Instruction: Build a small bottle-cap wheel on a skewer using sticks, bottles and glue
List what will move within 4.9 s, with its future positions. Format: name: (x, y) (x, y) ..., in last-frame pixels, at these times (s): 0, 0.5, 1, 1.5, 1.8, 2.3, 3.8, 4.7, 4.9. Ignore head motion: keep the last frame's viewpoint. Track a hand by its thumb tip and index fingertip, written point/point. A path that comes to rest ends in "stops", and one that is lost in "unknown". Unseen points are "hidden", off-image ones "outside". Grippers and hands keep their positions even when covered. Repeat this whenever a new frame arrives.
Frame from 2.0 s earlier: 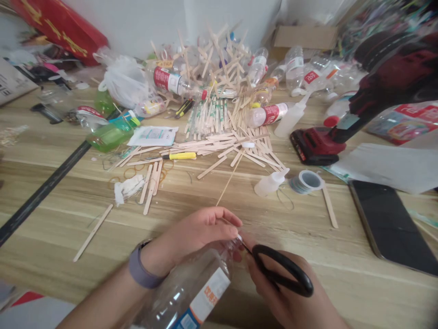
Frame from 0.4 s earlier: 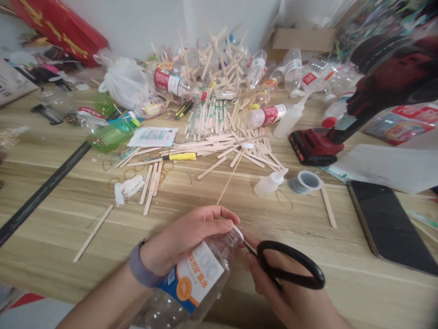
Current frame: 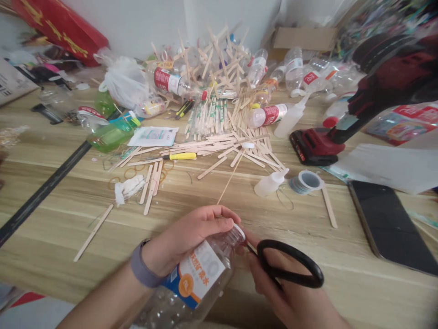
clear plastic bottle with orange and blue label: (190, 285) (191, 285) (190, 288) (188, 288) (189, 287) (190, 285) (187, 290) (172, 194) (168, 167)
black-handled scissors: (272, 261) (272, 260) (268, 264) (266, 270) (259, 285) (288, 256) (311, 250) (320, 247) (320, 244)
white plastic neck ring: (239, 230) (240, 230) (238, 233) (238, 236) (238, 239) (240, 220) hidden (211, 214) (211, 214)
left hand: (241, 224)/(238, 224) (242, 222)/(238, 222) (243, 234)/(236, 225) (245, 238)/(237, 229) (246, 240)/(238, 231) (238, 228)/(237, 228) (239, 229)/(236, 227) unknown
right hand: (250, 257)/(239, 251) (250, 256)/(240, 256) (250, 257)/(249, 273) (256, 260)/(236, 246) (265, 257)/(234, 231) (288, 235)/(272, 212) (252, 232)/(249, 236) (253, 232)/(259, 254) (254, 230)/(259, 253)

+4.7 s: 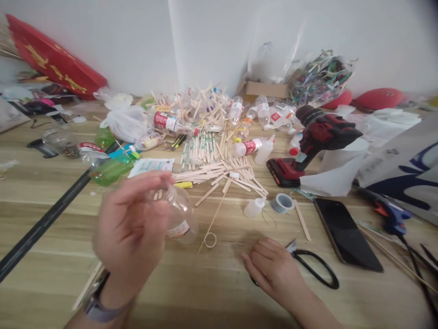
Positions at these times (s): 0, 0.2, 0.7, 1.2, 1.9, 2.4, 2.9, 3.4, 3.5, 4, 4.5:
clear plastic bottle with orange and blue label: (187, 229) (184, 210) (184, 209) (187, 210) (190, 210) (189, 212) (188, 214) (185, 215) (185, 217) (188, 218) (188, 214)
black-handled scissors: (296, 259) (295, 256) (282, 258) stops
gray tape roll: (283, 203) (283, 203) (283, 203) (280, 202) (267, 196) stops
white paper sheet: (332, 179) (332, 179) (332, 179) (332, 179) (319, 171) (314, 168) stops
right hand: (246, 253)/(253, 273) (247, 250)/(253, 271) (311, 239)/(307, 220) (275, 201)/(276, 189) unknown

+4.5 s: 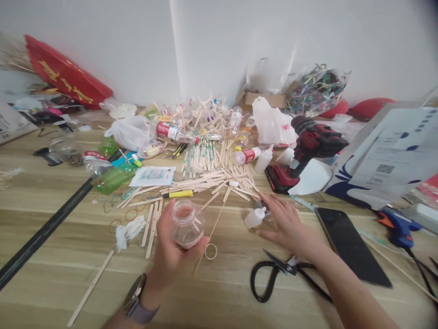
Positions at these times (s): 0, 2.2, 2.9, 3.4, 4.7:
black-handled scissors: (284, 271) (291, 274) (299, 277) (278, 267) (336, 239)
white plastic neck ring: (211, 251) (211, 251) (218, 252) (225, 240) (226, 239)
small translucent glue bottle: (255, 218) (287, 201) stops
left hand: (203, 235)/(174, 203) (203, 293)/(208, 286) (214, 269)/(224, 268) (257, 283)/(255, 265) (233, 268)/(234, 249)
right hand: (257, 225)/(255, 196) (311, 280)/(313, 285) (303, 275)/(310, 262) (291, 265)/(294, 261) (312, 231)/(324, 239)

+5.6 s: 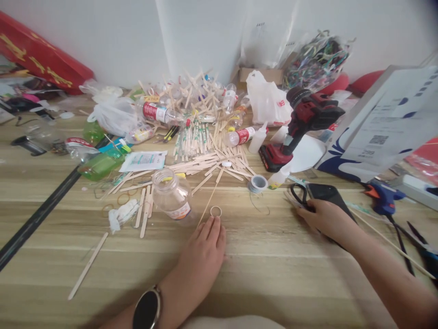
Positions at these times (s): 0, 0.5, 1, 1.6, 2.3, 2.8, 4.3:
clear plastic bottle with orange and blue label: (172, 196) (172, 196) (172, 196) (172, 196) (172, 196) (172, 196) (195, 207)
black-handled scissors: (311, 208) (283, 241) (269, 225) (275, 221) (282, 230) (285, 232) (272, 226)
white plastic neck ring: (216, 212) (215, 202) stops
wooden craft stick: (289, 197) (262, 235) (242, 246) (244, 242) (240, 240) stops
left hand: (222, 253)/(223, 228) (241, 258)/(241, 231) (228, 231)/(229, 229) (232, 246)/(232, 243) (226, 241)/(231, 243) unknown
right hand: (298, 207)/(307, 216) (268, 247)/(282, 255) (256, 234)/(253, 230) (287, 214)/(258, 222) (274, 224)/(273, 238) (276, 223)/(274, 234) (261, 219)/(262, 233)

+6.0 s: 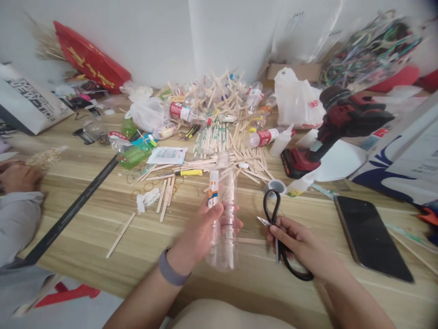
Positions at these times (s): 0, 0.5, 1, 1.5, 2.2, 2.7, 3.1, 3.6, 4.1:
clear plastic bottle with orange and blue label: (223, 215) (223, 210) (222, 207) (217, 203) (183, 180) (199, 182) (224, 197) (182, 173) (180, 180)
black-handled scissors: (280, 234) (279, 235) (278, 236) (279, 235) (278, 235) (267, 233) (272, 241) stops
black smartphone: (371, 238) (371, 238) (371, 238) (371, 238) (371, 238) (371, 238) (365, 225) (389, 232) (400, 223)
left hand: (226, 203)/(227, 191) (213, 186)/(228, 193) (213, 190)/(229, 198) (214, 188)/(213, 190) (203, 195)/(182, 174) (214, 223)/(207, 208) (222, 205)/(221, 181) (194, 175)/(183, 166) (186, 172)/(183, 167)
right hand: (266, 224)/(270, 239) (267, 224)/(270, 239) (266, 225)/(270, 240) (265, 226)/(270, 240) (263, 226)/(269, 239) (265, 228)/(267, 241) (334, 221)/(349, 228) (378, 220)/(389, 227) (435, 216)/(393, 198)

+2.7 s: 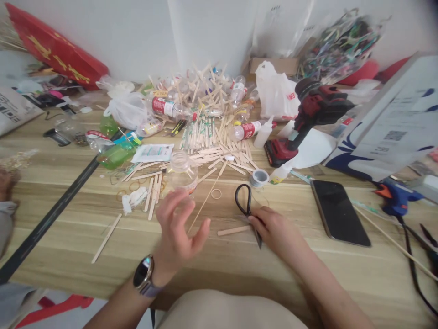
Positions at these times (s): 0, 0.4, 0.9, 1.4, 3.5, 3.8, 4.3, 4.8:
clear plastic bottle with orange and blue label: (183, 175) (211, 189) (167, 169) (166, 176) (166, 160) (167, 160) (169, 157) (169, 157)
black-handled scissors: (252, 219) (256, 226) (256, 226) (256, 226) (252, 220) (253, 221) (262, 224) (265, 234)
black smartphone: (339, 212) (335, 202) (352, 206) (359, 197) (331, 204) stops
left hand: (201, 215)/(190, 199) (210, 197)/(206, 174) (179, 169)/(168, 162) (171, 168)/(168, 163) (185, 179)/(169, 170) (185, 181)/(165, 167) (181, 199)/(163, 184) unknown
right hand: (251, 215)/(253, 226) (310, 202)/(323, 207) (344, 198)/(353, 203) (384, 189)/(355, 177) (256, 226)/(258, 227) (256, 225)/(262, 228) (257, 224)/(263, 226) (258, 230)/(263, 232)

